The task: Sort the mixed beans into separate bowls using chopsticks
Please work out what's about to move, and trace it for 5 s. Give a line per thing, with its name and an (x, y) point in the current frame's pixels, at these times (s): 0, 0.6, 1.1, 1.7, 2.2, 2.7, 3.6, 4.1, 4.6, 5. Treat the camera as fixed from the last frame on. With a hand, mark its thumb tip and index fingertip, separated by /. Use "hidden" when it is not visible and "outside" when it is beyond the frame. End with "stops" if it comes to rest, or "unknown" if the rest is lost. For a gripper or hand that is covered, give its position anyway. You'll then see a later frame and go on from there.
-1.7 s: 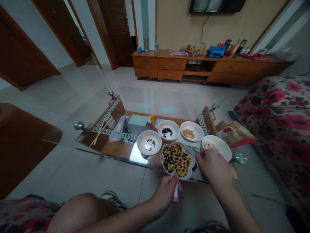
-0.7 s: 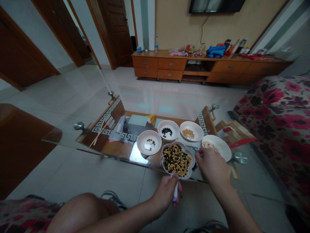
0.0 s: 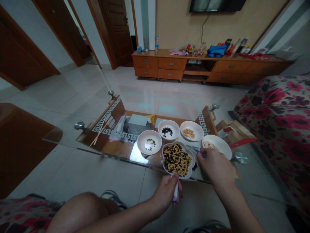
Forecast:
purple tweezers: (199, 152) (201, 154) (200, 153) (203, 144) (198, 144) (185, 155) (185, 155) (185, 155) (198, 143) (202, 142)
right hand: (200, 152)/(201, 156) (202, 156)/(203, 159) (202, 154)/(203, 159) (202, 145)/(202, 146) (196, 145)/(196, 145) (186, 157)/(185, 158) (187, 157)/(185, 158) (187, 156)/(185, 158) (198, 145)/(195, 144) (201, 142)/(201, 142)

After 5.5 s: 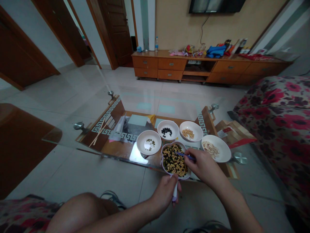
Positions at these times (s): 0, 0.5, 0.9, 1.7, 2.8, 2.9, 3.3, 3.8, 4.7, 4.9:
purple tweezers: (185, 155) (184, 158) (183, 158) (186, 154) (200, 143) (197, 144) (194, 148) (188, 157) (177, 167) (177, 166)
right hand: (186, 156)/(185, 158) (186, 159)/(185, 162) (185, 159)/(184, 162) (186, 156)/(184, 158) (200, 143)/(199, 144) (196, 145)/(195, 145) (193, 148)/(191, 148) (188, 157)/(185, 157) (180, 169)/(178, 170) (180, 168)/(178, 168)

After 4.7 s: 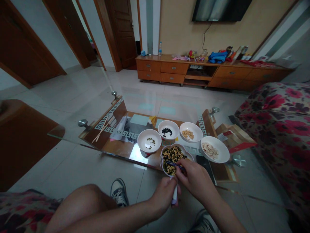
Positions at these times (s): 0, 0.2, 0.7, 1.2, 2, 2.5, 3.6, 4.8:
purple tweezers: (176, 166) (176, 164) (176, 164) (176, 164) (175, 164) (175, 164) (175, 164) (199, 146)
right hand: (179, 168)/(177, 168) (179, 166)/(177, 167) (179, 166)/(177, 166) (178, 166)/(177, 166) (178, 166)/(176, 167) (178, 165)/(176, 166) (178, 166)/(176, 166) (198, 148)/(199, 147)

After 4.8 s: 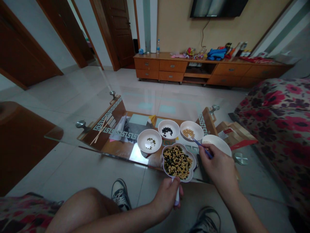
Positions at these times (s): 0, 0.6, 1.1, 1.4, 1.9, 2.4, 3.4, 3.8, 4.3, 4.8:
purple tweezers: (201, 146) (180, 164) (180, 166) (180, 165) (182, 160) (183, 140) (185, 149) (178, 160) (175, 161) (174, 161)
right hand: (200, 147)/(200, 146) (183, 166)/(181, 165) (183, 167)/(181, 168) (183, 167)/(180, 168) (183, 162)/(181, 162) (183, 142)/(183, 142) (183, 149)/(182, 150) (180, 161)/(179, 163) (177, 162)/(177, 164) (177, 162)/(177, 164)

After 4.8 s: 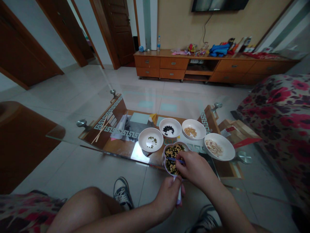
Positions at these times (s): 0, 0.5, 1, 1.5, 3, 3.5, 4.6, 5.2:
purple tweezers: (176, 160) (175, 160) (175, 160) (175, 159) (183, 137) (187, 147) (182, 154) (182, 155)
right hand: (179, 160)/(178, 163) (179, 160)/(178, 163) (178, 160)/(178, 163) (178, 160)/(177, 162) (183, 139)/(181, 138) (185, 147)/(186, 149) (184, 156)/(182, 158) (184, 155)/(182, 158)

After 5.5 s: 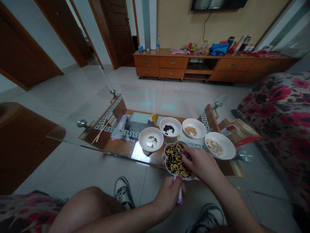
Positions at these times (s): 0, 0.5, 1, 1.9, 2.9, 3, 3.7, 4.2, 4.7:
purple tweezers: (183, 153) (183, 152) (182, 153) (182, 154) (182, 154) (182, 154) (183, 152) (167, 145) (182, 149)
right hand: (184, 155)/(183, 158) (184, 153)/(184, 156) (183, 154)/(183, 157) (183, 155)/(183, 157) (184, 155)/(183, 158) (183, 155)/(183, 158) (184, 153)/(184, 157) (169, 148)/(167, 148) (182, 150)/(180, 150)

